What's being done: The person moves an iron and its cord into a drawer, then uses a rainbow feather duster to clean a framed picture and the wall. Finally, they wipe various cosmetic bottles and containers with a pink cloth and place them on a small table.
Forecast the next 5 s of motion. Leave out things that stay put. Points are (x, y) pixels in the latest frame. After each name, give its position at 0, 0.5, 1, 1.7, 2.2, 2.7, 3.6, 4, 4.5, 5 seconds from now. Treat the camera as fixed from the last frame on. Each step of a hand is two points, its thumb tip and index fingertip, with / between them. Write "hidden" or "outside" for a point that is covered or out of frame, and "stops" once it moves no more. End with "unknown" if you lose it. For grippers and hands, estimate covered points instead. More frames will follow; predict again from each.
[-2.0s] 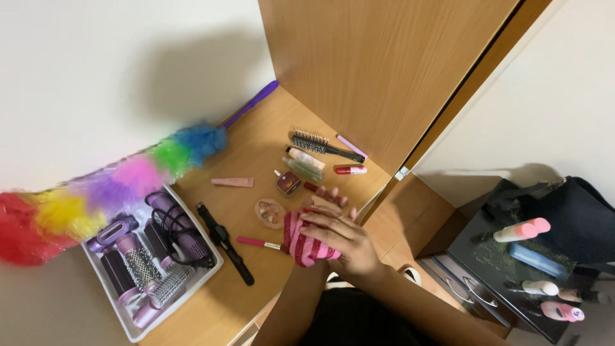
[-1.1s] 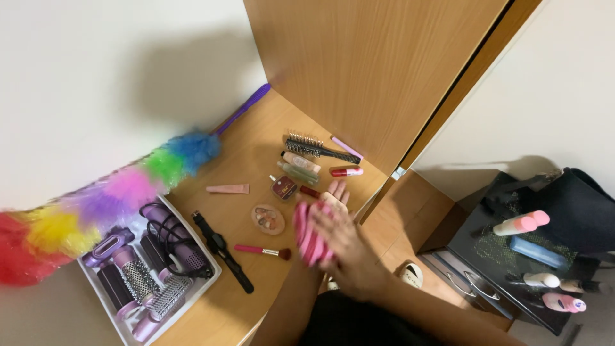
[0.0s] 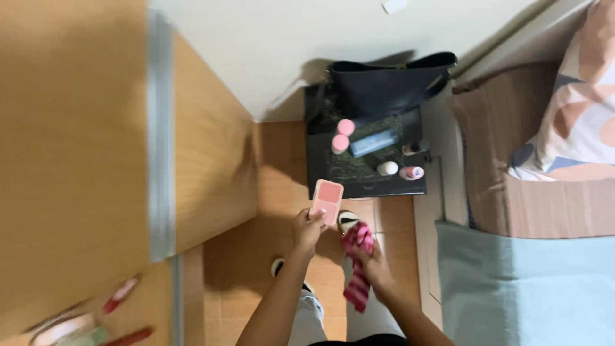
pink striped cloth: (358, 261) (357, 207) (358, 206) (306, 252) (281, 259) (294, 244) (220, 273) (238, 262) (230, 279) (254, 259)
pink blush compact: (326, 202) (326, 176) (330, 166) (361, 215) stops
left hand: (324, 214)/(321, 211) (324, 195)/(317, 191) (325, 184)/(313, 186) (260, 258)/(257, 252) (201, 245)/(158, 261) (175, 276)/(182, 248) (206, 265)/(221, 242) (174, 284)/(193, 252) (197, 266)/(217, 240) (185, 278)/(211, 247)
right hand: (354, 250)/(355, 242) (355, 200)/(364, 183) (355, 203)/(359, 190) (303, 245)/(298, 235) (275, 251)/(268, 242) (288, 234)/(281, 225) (221, 273)/(202, 256) (238, 263)/(223, 256) (240, 280)/(220, 276) (244, 256)/(234, 250)

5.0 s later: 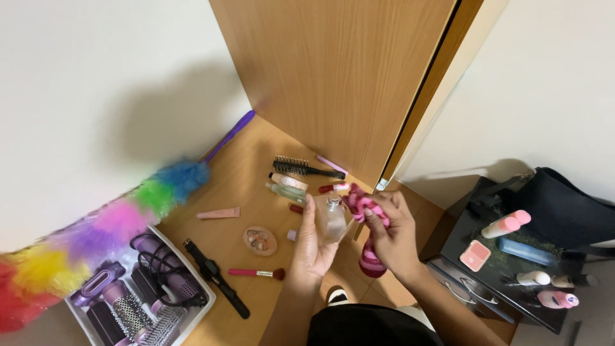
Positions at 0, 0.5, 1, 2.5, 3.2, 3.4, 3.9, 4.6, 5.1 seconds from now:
pink striped cloth: (369, 223) (346, 221) (352, 219) (354, 208) (325, 219) (345, 200) (324, 210) (394, 284) (424, 326)
glass perfume bottle with maroon label: (332, 219) (324, 209) (322, 215) (326, 210) (328, 216) (329, 218) (347, 224) (381, 233) (462, 275)
left hand: (307, 200)/(330, 195) (311, 200)/(339, 195) (303, 195)/(330, 191) (296, 201)/(330, 194) (299, 201)/(330, 194) (290, 197)/(324, 193) (295, 197)/(325, 187) (341, 204)/(355, 208) (425, 258)/(419, 253)
right hand: (362, 215)/(358, 205) (346, 234)/(346, 207) (346, 247)/(339, 228) (351, 229)/(343, 223) (328, 244)/(320, 225) (342, 213)/(338, 192) (321, 235)/(314, 212) (397, 236)/(391, 252) (421, 284)/(411, 281)

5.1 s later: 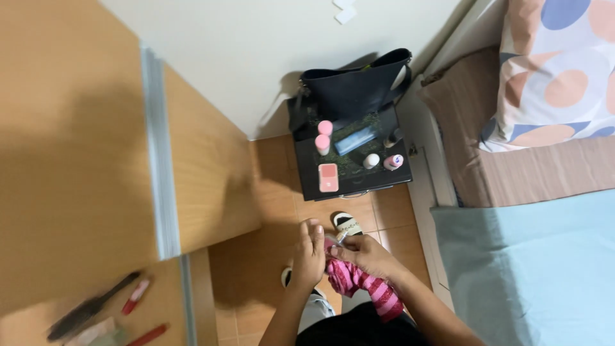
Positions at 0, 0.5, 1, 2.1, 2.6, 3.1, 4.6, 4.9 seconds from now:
pink striped cloth: (359, 283) (352, 209) (351, 204) (271, 250) (275, 244) (231, 253) (256, 280) (247, 299)
glass perfume bottle with maroon label: (332, 245) (346, 162) (345, 156) (310, 224) stops
small lilac spray bottle: hidden hidden hidden (192, 304) (186, 296) (196, 293) (167, 302) (197, 271)
left hand: (321, 228)/(319, 223) (338, 211)/(328, 202) (332, 217)/(326, 212) (214, 295)/(209, 281) (211, 281)/(218, 270) (228, 266)/(237, 255) (202, 274)/(202, 258) (215, 262)/(220, 244)
right hand: (332, 254)/(330, 251) (343, 182)/(357, 183) (342, 173)/(359, 172) (257, 238)/(258, 241) (258, 230)/(266, 237) (211, 244)/(210, 237) (226, 256)/(221, 233) (226, 264)/(220, 234)

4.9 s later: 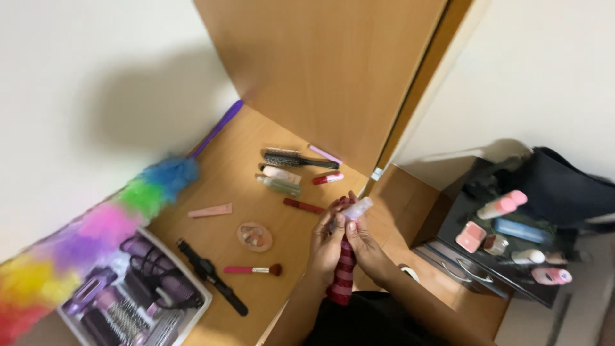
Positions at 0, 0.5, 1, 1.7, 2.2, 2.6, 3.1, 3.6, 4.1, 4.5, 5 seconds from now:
pink striped cloth: (343, 264) (358, 267) (398, 254) (411, 231) (406, 234) (412, 238) (363, 240) (368, 234) (346, 225) (348, 226) (330, 255)
small lilac spray bottle: (356, 210) (451, 204) (524, 214) (468, 191) (472, 186) (469, 230) stops
left hand: (339, 215)/(345, 205) (376, 234)/(376, 210) (410, 243)/(408, 217) (417, 225)/(418, 206) (414, 228)/(412, 209) (401, 212)/(398, 206) (293, 241)/(298, 222) (302, 220)/(301, 216) (335, 220)/(338, 224) (308, 211)/(309, 208) (309, 221)/(312, 198)
right hand: (349, 223)/(351, 197) (376, 215)/(382, 198) (447, 232)/(442, 235) (433, 220)/(439, 220) (435, 225)/(445, 213) (403, 223)/(407, 199) (351, 231)/(350, 207) (364, 208)/(354, 202) (329, 199)/(329, 198) (341, 195)/(337, 194) (316, 248)/(305, 230)

